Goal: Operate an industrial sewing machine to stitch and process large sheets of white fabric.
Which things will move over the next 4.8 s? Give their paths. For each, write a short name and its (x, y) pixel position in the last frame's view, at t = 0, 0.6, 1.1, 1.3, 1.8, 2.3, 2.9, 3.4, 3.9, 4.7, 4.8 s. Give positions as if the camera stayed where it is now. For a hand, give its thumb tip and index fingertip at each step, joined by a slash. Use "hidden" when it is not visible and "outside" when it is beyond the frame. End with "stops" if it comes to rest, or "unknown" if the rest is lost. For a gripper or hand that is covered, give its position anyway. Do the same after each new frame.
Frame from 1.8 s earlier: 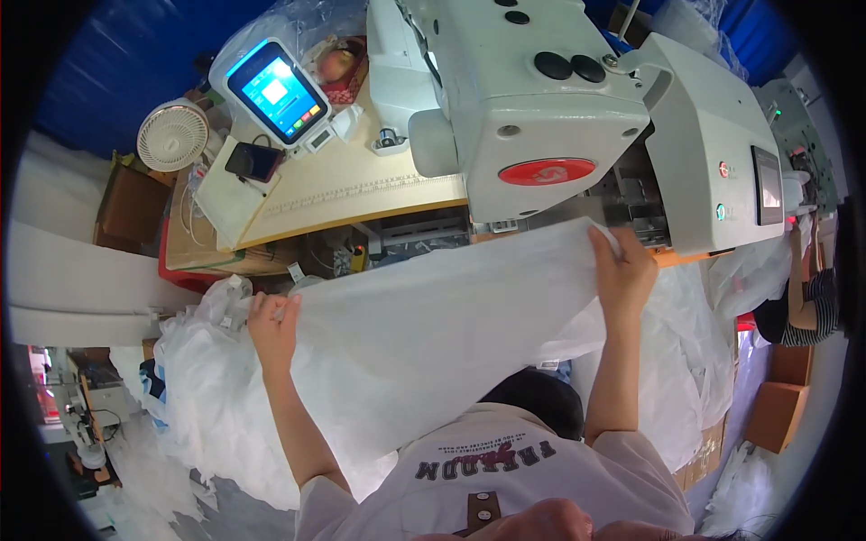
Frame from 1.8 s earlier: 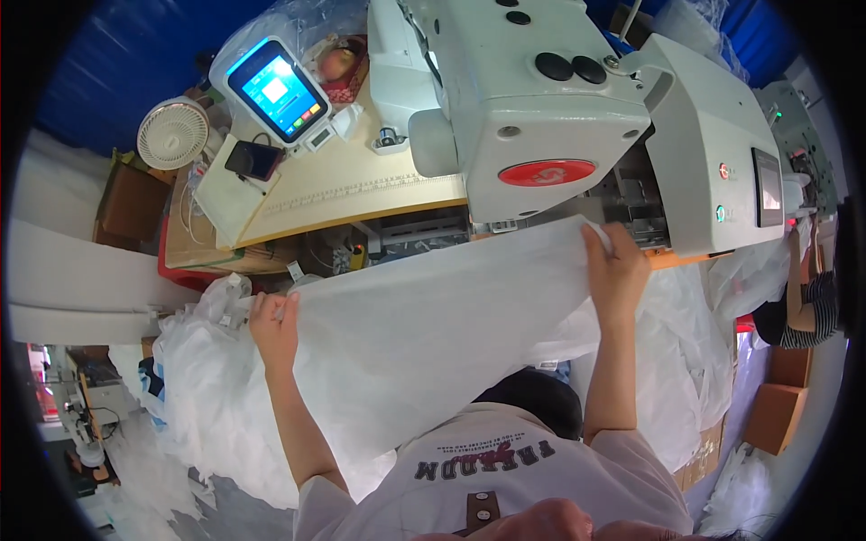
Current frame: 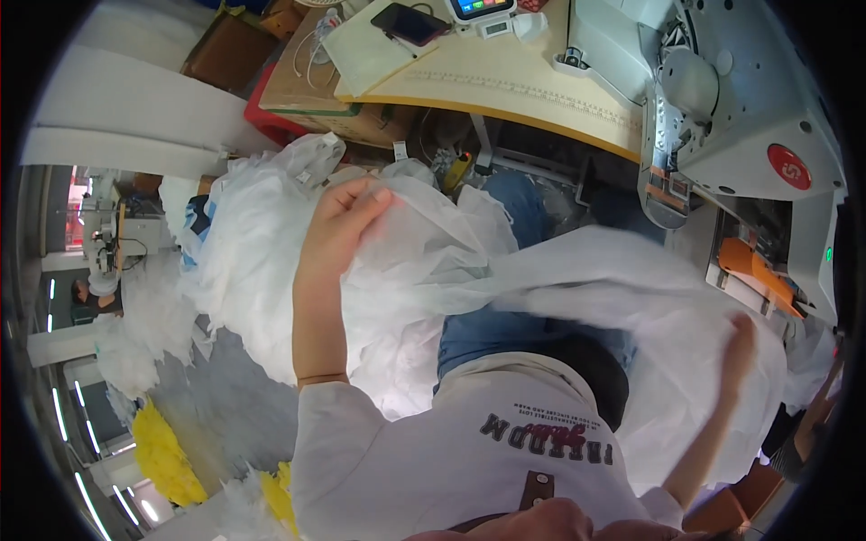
white fabric sheet: (413, 257) (552, 268) (580, 238) (563, 247) (522, 253) (563, 290) (599, 259) (552, 269) (531, 244) (567, 248) (570, 249)
left hand: (386, 184)/(394, 200) (517, 193)/(512, 201) (519, 180)/(518, 171) (436, 217)/(439, 209) (344, 243)/(348, 241) (388, 189)/(391, 192) (467, 151)/(459, 156) (419, 284)/(414, 287) (343, 170)/(344, 167) (415, 161)/(401, 171) (418, 163)/(404, 175)
right hand: (726, 343)/(726, 325) (691, 229)/(679, 231) (695, 212)/(691, 215) (703, 214)/(705, 213) (694, 228)/(704, 222) (718, 290)/(718, 289) (753, 249)/(758, 254) (754, 231)/(760, 223) (675, 213)/(697, 209) (725, 231)/(730, 229) (730, 242)/(735, 241)

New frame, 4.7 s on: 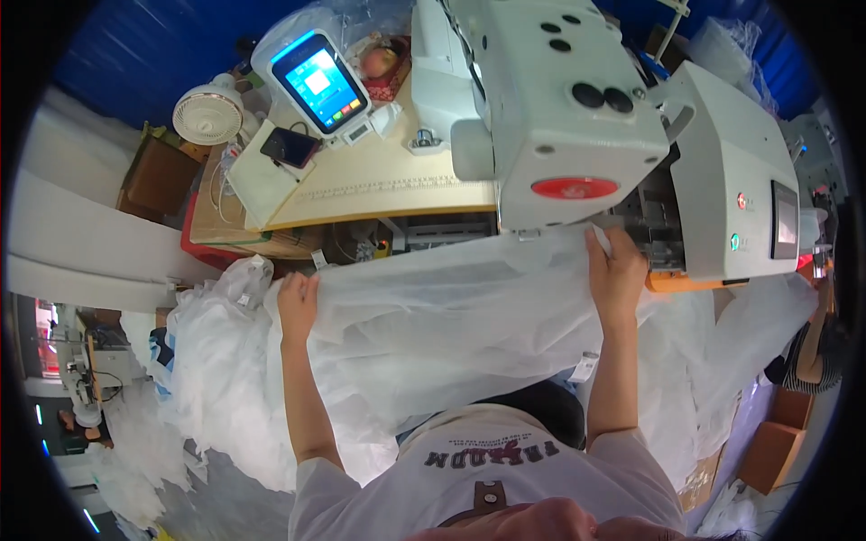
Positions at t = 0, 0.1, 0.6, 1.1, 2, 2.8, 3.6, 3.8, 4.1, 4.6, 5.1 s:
white fabric sheet: (453, 318) (455, 317) (497, 312) (425, 314) (465, 319) (492, 318) (492, 335) (517, 342) (582, 331) (587, 329) hidden
white fabric sheet: hidden hidden hidden hidden hidden hidden (307, 319) (308, 330) (304, 366) (353, 346) (436, 367)
left hand: (317, 278)/(309, 289) (319, 279)/(311, 293) (391, 345)/(389, 340) (298, 299)/(298, 297) (340, 280)/(335, 277) (378, 363)/(381, 359) (335, 322)/(320, 310) (316, 341)/(310, 332) (355, 319)/(355, 302) (329, 333)/(305, 318) (443, 292)/(447, 278)
right hand: (605, 239)/(611, 233) (616, 245)/(623, 241) (653, 224)/(670, 219) (581, 248)/(589, 237) (613, 253)/(621, 257) (664, 231)/(665, 232) (577, 333)/(586, 308) (653, 326)/(664, 311) (598, 302)/(592, 286) (376, 306)/(378, 304) (569, 292)/(579, 286)

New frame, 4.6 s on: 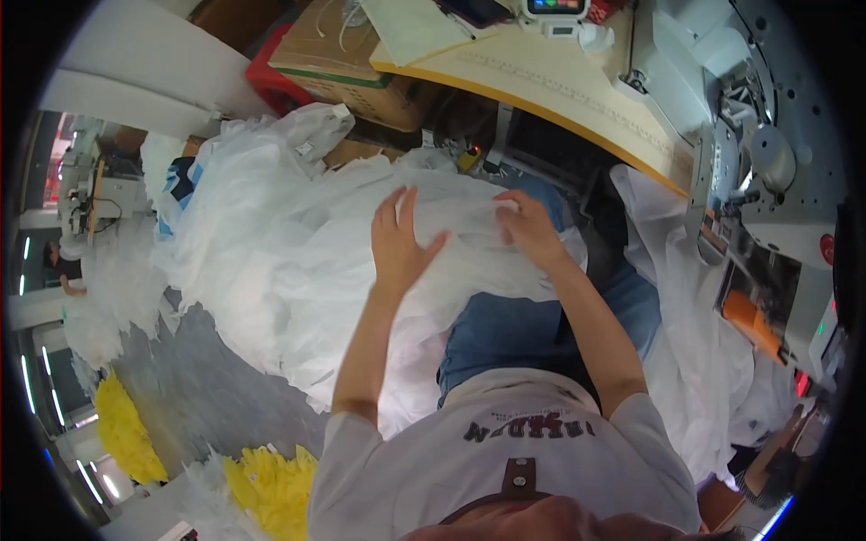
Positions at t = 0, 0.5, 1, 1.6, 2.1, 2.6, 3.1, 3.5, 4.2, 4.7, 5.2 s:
white fabric sheet: (453, 250) (599, 318) (615, 295) (620, 278) (606, 263) (576, 268) (620, 291) (653, 287) (617, 273) (582, 260) (622, 279)
left hand: (436, 224)/(419, 194) (623, 240)/(641, 229) (513, 184)/(514, 176) (530, 168)/(527, 167) (444, 167)/(441, 165) (339, 226)/(337, 228) (433, 140)/(429, 143) (515, 175)/(498, 182) (367, 231)/(364, 239) (396, 164)/(396, 161) (446, 165)/(444, 168)
right hand: (498, 215)/(497, 214) (716, 300)/(723, 299) (721, 263)/(720, 265) (719, 250)/(714, 253) (724, 240)/(714, 250) (713, 253)/(719, 253) (753, 286)/(754, 292) (760, 286)/(758, 298) (739, 263)/(751, 255) (713, 244)/(728, 237) (744, 292)/(739, 296)

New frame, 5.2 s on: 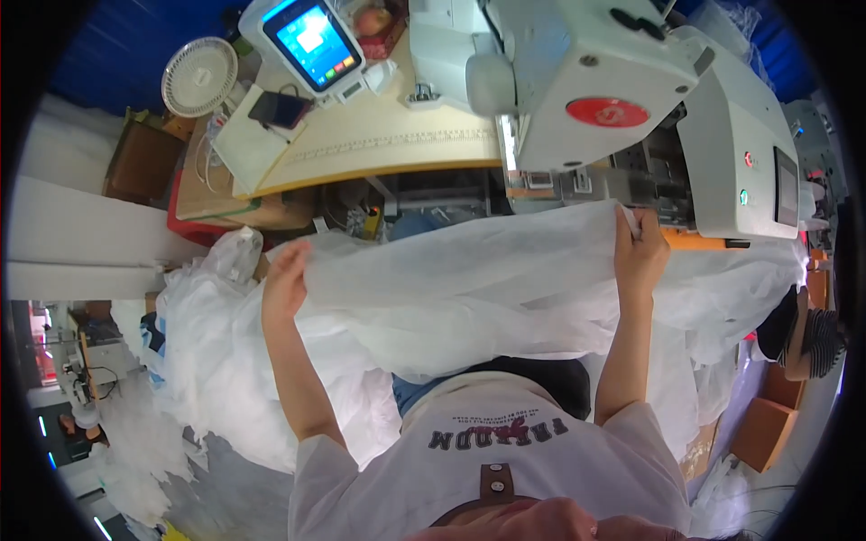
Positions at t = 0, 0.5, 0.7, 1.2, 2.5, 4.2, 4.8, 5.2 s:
white fabric sheet: (460, 284) (493, 275) (495, 271) (445, 296) (469, 281) hidden hidden hidden
white fabric sheet: hidden hidden hidden hidden hidden (380, 358) (458, 287) (441, 286)
left hand: (302, 258)/(302, 261) (346, 220)/(338, 228) (337, 245)/(330, 251) (310, 348)/(310, 351) (319, 248)/(315, 253) (395, 310)/(427, 299) (437, 204)/(442, 208) (352, 278)/(354, 273)
right hand: (628, 215)/(628, 222) (658, 194)/(667, 200) (659, 187)/(666, 186) (592, 251)/(601, 220) (640, 204)/(647, 209) (526, 293)/(522, 246) (574, 195)/(571, 209) (570, 232)/(561, 227)

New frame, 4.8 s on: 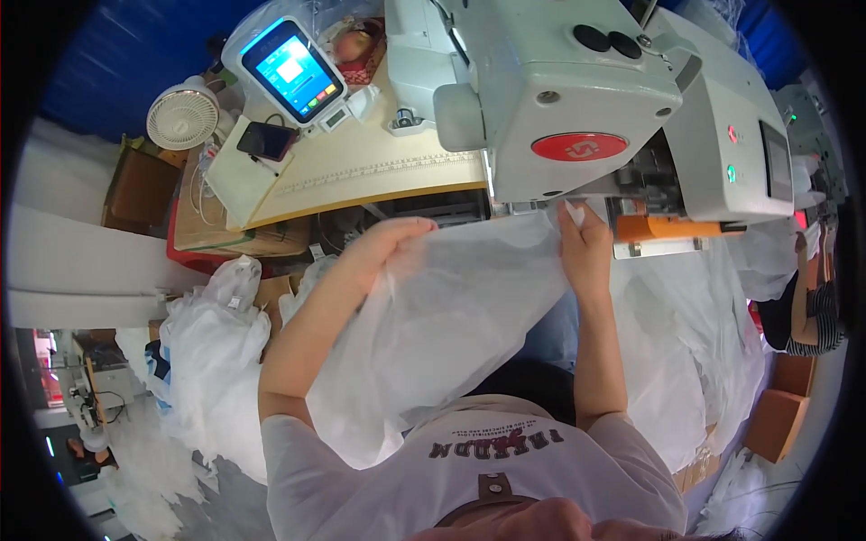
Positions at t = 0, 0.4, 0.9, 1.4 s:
white fabric sheet: (447, 311) (431, 310) (397, 331) (452, 345)
left hand: (421, 229)/(427, 232) (344, 306)/(346, 300) (271, 362)/(271, 353) (284, 279)/(287, 276)
right hand: (561, 208)/(559, 223) (560, 246)/(552, 242) (560, 227)/(572, 205) (654, 247)/(666, 240)

